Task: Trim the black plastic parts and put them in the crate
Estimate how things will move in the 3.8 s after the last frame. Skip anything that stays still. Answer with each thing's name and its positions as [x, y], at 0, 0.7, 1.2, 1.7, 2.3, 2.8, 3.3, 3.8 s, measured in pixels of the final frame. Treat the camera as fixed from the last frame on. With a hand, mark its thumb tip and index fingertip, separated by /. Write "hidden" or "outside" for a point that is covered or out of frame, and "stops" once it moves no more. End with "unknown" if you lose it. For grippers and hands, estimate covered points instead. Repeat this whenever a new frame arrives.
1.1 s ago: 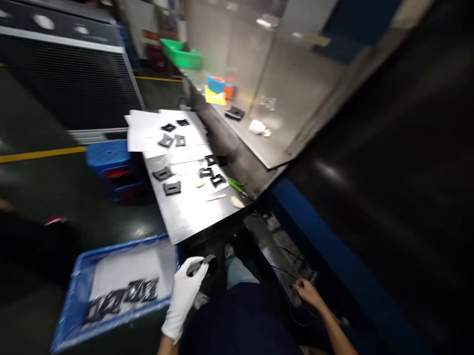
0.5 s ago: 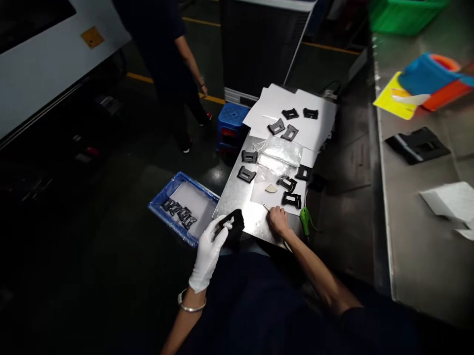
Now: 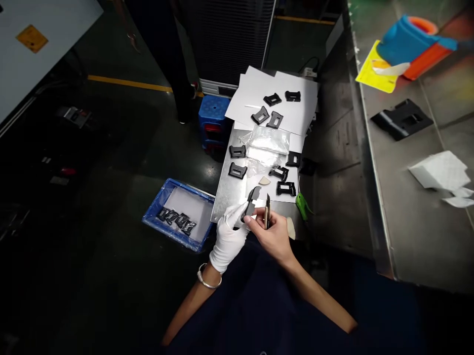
black plastic part: [248, 206] [253, 219] [246, 214] [245, 216] [242, 215] [237, 219] [246, 229] [244, 230]
metal utility knife: [267, 214] [284, 227] [268, 229] [263, 242] [249, 250] hidden [270, 260] [283, 235]
left hand: [251, 220]/[247, 204] [265, 230]/[259, 211] [255, 220]/[249, 209] [253, 219]/[248, 210] [250, 219]/[243, 210] [251, 225]/[241, 216] [258, 237]/[251, 209] [259, 235]/[239, 190]
right hand: [245, 217]/[251, 218] [272, 222]/[272, 225] [283, 221]/[285, 215] [274, 223]/[277, 214] [268, 225]/[273, 216] [274, 230]/[274, 219] [270, 222]/[271, 217] [259, 227]/[260, 226]

